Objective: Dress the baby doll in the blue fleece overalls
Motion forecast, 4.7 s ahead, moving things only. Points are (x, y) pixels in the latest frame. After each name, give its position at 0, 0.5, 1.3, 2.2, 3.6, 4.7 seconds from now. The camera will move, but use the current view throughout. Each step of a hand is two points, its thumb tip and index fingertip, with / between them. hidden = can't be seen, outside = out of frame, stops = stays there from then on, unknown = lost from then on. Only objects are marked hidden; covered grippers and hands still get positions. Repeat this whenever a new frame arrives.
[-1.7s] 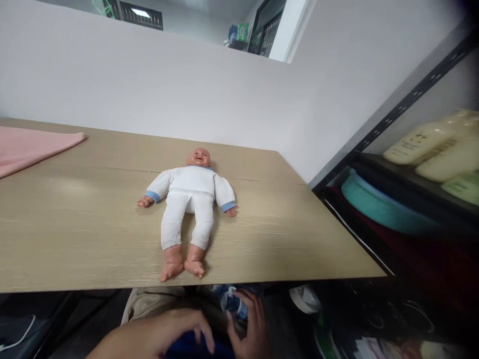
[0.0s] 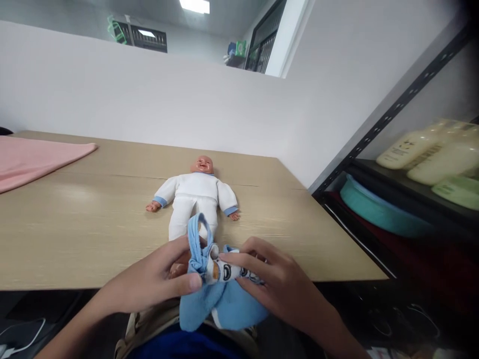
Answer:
blue fleece overalls: (219, 289) (203, 290) (201, 291) (210, 289) (176, 317) (180, 285)
left hand: (207, 274)/(212, 253) (202, 259)/(204, 259) (177, 232)/(180, 235) (191, 248)/(202, 250) outside/(205, 296) (178, 317)/(196, 268)
right hand: (242, 265)/(222, 259) (221, 283)/(227, 257) (224, 265)/(216, 257) (225, 259)/(227, 258) outside/(179, 303) (181, 321)/(172, 271)

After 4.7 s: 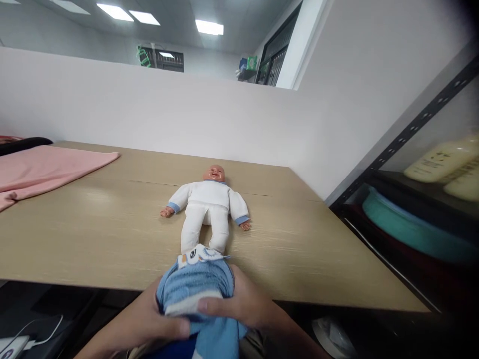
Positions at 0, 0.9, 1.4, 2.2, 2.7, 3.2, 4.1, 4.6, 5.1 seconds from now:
blue fleece overalls: (199, 289) (200, 280) (204, 272) (210, 245) (210, 242) (211, 241) (218, 251) (220, 246) (222, 244)
baby doll: (208, 204) (208, 204) (208, 204) (209, 196) (212, 195) stops
left hand: (190, 325)/(208, 277) (185, 267)/(185, 263) (192, 256)/(192, 233) (190, 232)/(193, 225) (193, 232)/(197, 225) (189, 231)/(192, 223) (213, 237)/(214, 227) (223, 225)/(233, 216) (222, 226)/(221, 223)
right hand: (193, 330)/(185, 277) (205, 265)/(201, 246) unknown

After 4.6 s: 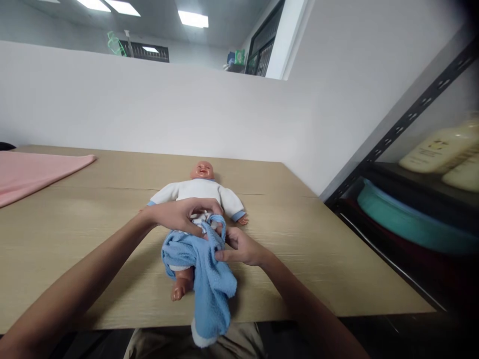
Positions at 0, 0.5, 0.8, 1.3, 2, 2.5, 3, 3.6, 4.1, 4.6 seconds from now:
blue fleece overalls: (205, 264) (208, 261) (215, 263) (215, 264) (210, 252) (206, 253) (207, 260) (223, 275) stops
baby doll: (198, 196) (198, 196) (198, 196) (198, 196) (198, 196) (198, 196) (198, 196) (198, 196) (195, 206) (195, 206)
left hand: (208, 239)/(220, 226) (208, 238)/(208, 233) (200, 266)/(202, 250) (199, 260)/(216, 244) (203, 241)/(214, 237) (196, 254)/(199, 250) (208, 257)/(218, 245) (215, 270)/(218, 256) (213, 276)/(217, 257) unknown
right hand: (214, 257)/(210, 242) (217, 234)/(207, 227) (226, 227)/(217, 227) (226, 241)/(221, 243) (225, 248)/(214, 243) (233, 258)/(212, 243) (223, 245)/(221, 234) (237, 276)/(239, 271) stops

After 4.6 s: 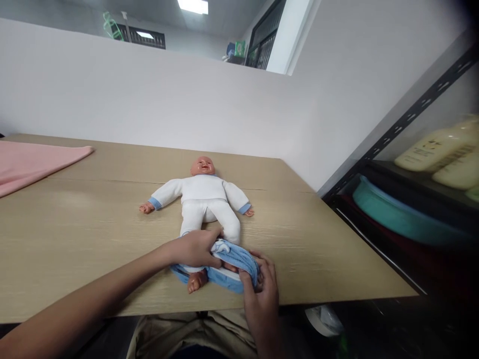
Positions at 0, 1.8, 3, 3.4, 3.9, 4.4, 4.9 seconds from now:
blue fleece overalls: (226, 265) (216, 242) (210, 228) (210, 229) (212, 235) (207, 226) (211, 228)
right hand: (244, 266)/(243, 260) (242, 236)/(240, 235) (233, 209)/(229, 209) (232, 209)/(230, 208) (231, 209)/(231, 211) (227, 197)/(229, 201) (231, 197)/(230, 202)

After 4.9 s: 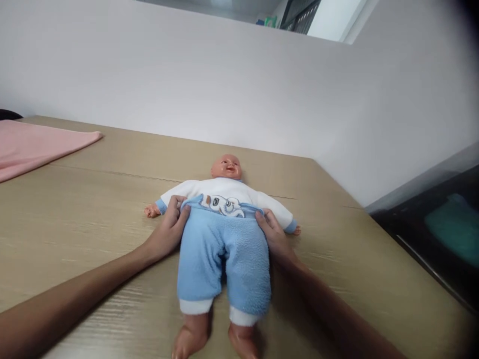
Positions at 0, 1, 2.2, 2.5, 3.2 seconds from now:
blue fleece overalls: (224, 249) (225, 247) (223, 247) (224, 245) (220, 236)
left hand: (192, 204)/(191, 207) (200, 210)/(198, 213) unknown
right hand: (254, 209)/(250, 213) (253, 217)/(252, 220) (249, 220)/(247, 224) (258, 245)/(252, 237) (251, 228)/(246, 224)

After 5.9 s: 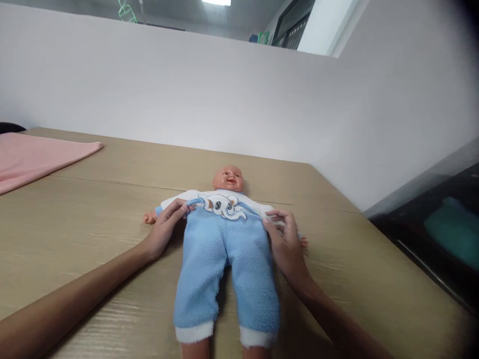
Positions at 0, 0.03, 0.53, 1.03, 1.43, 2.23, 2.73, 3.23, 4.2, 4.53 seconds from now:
blue fleece overalls: (227, 254) (226, 253) (227, 249) (227, 243) (225, 247) (219, 235) (220, 238) (225, 241) (229, 242) (230, 244)
left hand: (187, 202)/(191, 209) (188, 203)/(191, 210) (191, 212)/(192, 218) (190, 211)/(193, 217) (180, 226)/(187, 224) (189, 190)/(190, 201) (198, 184)/(195, 193) (209, 187)/(205, 195) (204, 204)/(202, 198) (201, 206)/(206, 199)
right hand: (261, 218)/(266, 216) (261, 215)/(266, 214) (184, 197)/(176, 194) unknown

